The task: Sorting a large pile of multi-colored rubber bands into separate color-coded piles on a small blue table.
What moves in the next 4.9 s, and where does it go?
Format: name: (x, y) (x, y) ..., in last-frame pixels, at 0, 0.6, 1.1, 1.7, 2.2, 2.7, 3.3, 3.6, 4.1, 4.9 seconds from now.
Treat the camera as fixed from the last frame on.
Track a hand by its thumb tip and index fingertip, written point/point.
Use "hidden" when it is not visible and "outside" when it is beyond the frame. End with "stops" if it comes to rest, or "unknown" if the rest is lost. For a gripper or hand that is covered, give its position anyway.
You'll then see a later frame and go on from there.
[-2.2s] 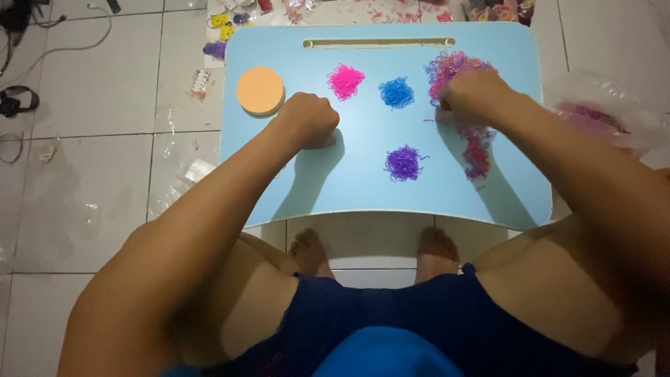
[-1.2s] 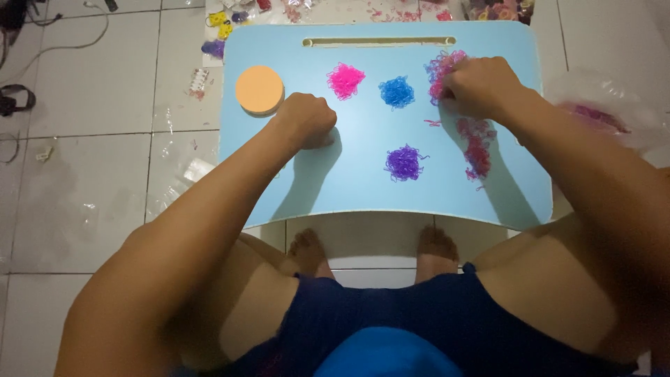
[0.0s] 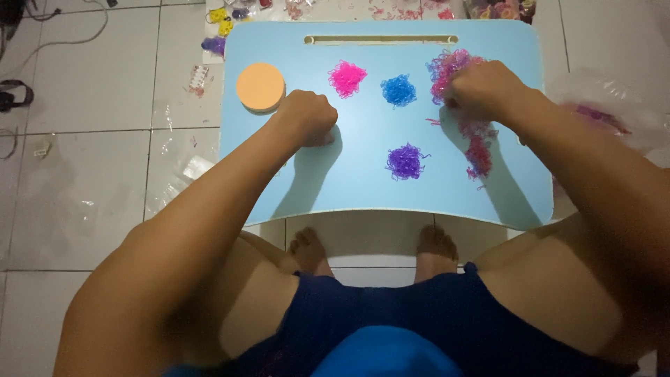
pink rubber band: hidden (421, 98) (386, 91) (338, 73) hidden hidden hidden hidden hidden hidden
left hand: (318, 132)/(313, 127) (373, 109)/(376, 92) (382, 90)/(382, 90) (324, 78)/(328, 77) (379, 127)/(373, 123) (368, 134)/(356, 131) stops
right hand: (462, 103)/(452, 98) (430, 106)/(427, 97) (418, 104)/(417, 83) (470, 89)/(465, 83) (483, 110)/(481, 101) (520, 110)/(517, 96) (511, 109)/(509, 99) (510, 122)/(507, 105) (498, 118)/(498, 105) (503, 120)/(492, 110)

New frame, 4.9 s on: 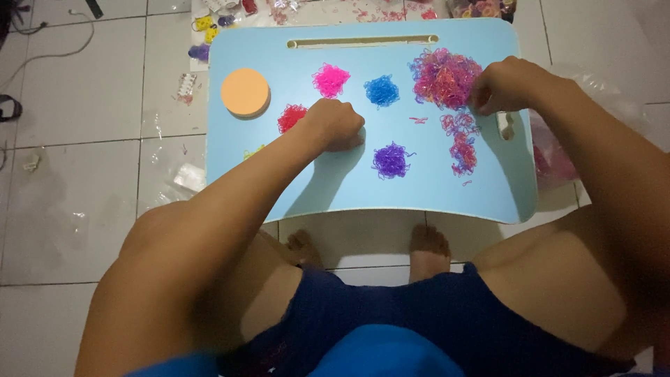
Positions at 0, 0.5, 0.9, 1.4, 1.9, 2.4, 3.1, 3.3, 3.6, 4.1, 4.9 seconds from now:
left hand: (357, 135)/(347, 129) (355, 134)/(345, 132) (355, 134)/(344, 131) (354, 133)/(343, 131) (356, 134)/(346, 131) (355, 133)/(345, 131) (386, 142)/(382, 129) (379, 142)/(378, 134) (384, 148)/(386, 133) (391, 175)/(412, 163) (394, 178)/(418, 170)
right hand: (488, 113)/(477, 104) (487, 117)/(477, 107) (487, 120)/(474, 113) (498, 118)/(476, 116) (461, 107)/(445, 94) (428, 96)/(419, 86) (441, 104)/(426, 101) (424, 120)/(420, 113) (425, 122)/(421, 121) (437, 120)/(434, 118) (439, 111)/(436, 102)

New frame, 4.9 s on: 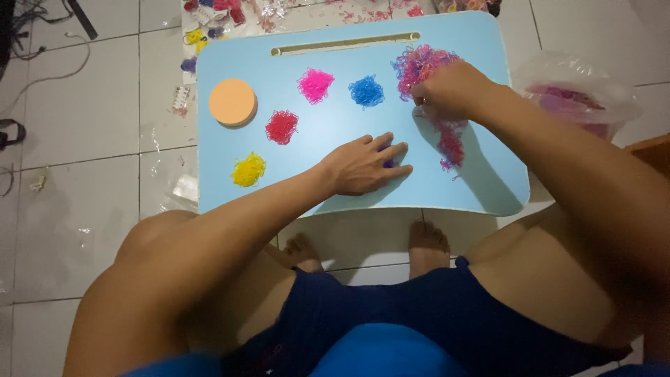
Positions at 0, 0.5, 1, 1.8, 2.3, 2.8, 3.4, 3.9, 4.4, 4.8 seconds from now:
left hand: (386, 176)/(409, 165) (382, 177)/(412, 152) (380, 166)/(395, 127) (377, 165)/(387, 133) (377, 158)/(387, 122) (376, 157)/(387, 122) (376, 156)/(386, 121) (378, 155)/(386, 125) (377, 159)/(383, 127) (365, 187)/(388, 120)
right hand: (428, 106)/(424, 97) (454, 125)/(442, 121) (447, 124)/(443, 117) (453, 120)/(446, 106) (451, 129)/(444, 117) (447, 123)/(444, 116) (450, 125)/(450, 117) (445, 121)/(446, 116) (431, 120)/(437, 124) (407, 125)/(405, 126)

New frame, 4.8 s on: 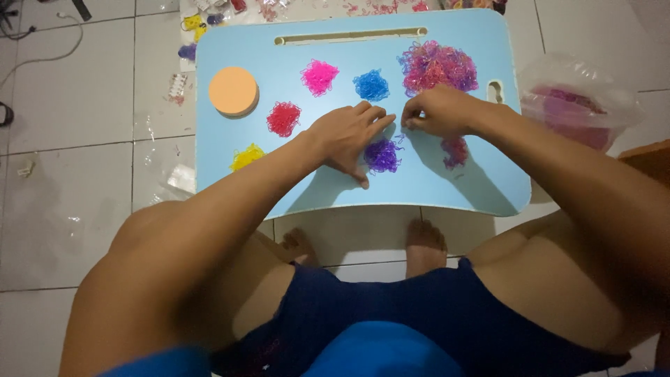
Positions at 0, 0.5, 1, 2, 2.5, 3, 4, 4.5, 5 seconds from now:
left hand: (367, 184)/(392, 118) (389, 171)/(396, 127) (387, 175)/(393, 143) (394, 167)/(408, 147) (301, 137)/(295, 128) (287, 155)/(279, 148) (292, 153)/(284, 144) stops
right hand: (411, 123)/(409, 124) (414, 131)/(408, 128) (403, 131)/(407, 130) (441, 119)/(445, 114) (468, 93)/(453, 73) (490, 112)/(468, 95) (454, 103)/(451, 103) (449, 103)/(453, 103) (448, 109)/(450, 106)

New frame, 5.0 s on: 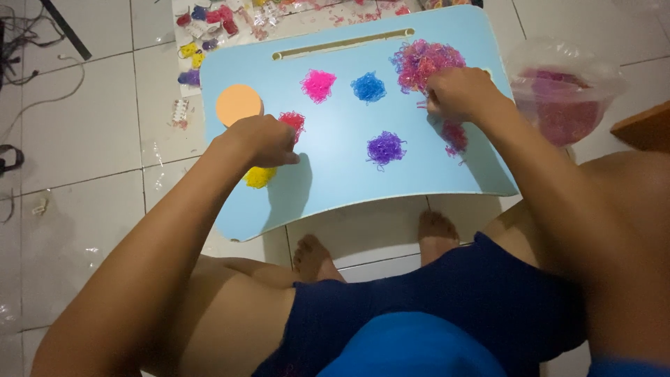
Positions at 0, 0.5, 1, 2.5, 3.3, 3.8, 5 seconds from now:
left hand: (293, 161)/(284, 155) (293, 162)/(283, 155) (293, 161)/(283, 156) (267, 154)/(273, 150) (254, 160)/(262, 155) (265, 156)/(263, 153) (291, 144)/(285, 148)
right hand: (439, 101)/(440, 98) (436, 108)/(434, 91) (438, 102)/(433, 91) (363, 113)/(359, 102) (370, 120)/(368, 112) (382, 106)/(377, 97) (428, 96)/(424, 92)

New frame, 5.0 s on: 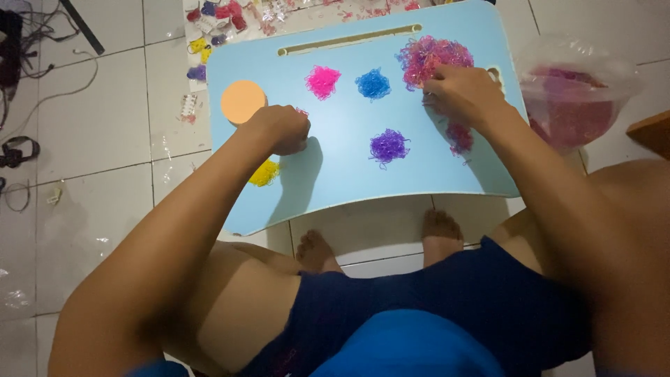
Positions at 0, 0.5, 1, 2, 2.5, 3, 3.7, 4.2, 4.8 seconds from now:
red rubber band: hidden hidden (371, 114) (290, 114) (294, 116) hidden hidden hidden hidden
left hand: (296, 140)/(290, 145) (293, 142)/(290, 143) (359, 121)/(362, 110) (282, 114)/(286, 109) (288, 115)/(289, 112) (282, 120)/(282, 119) (296, 115)/(295, 115) (293, 122)/(292, 119) (294, 120)/(290, 120)
right hand: (436, 93)/(432, 89) (428, 96)/(434, 92) (376, 108)/(386, 109) (405, 99)/(406, 97) (366, 296)/(327, 332) unknown

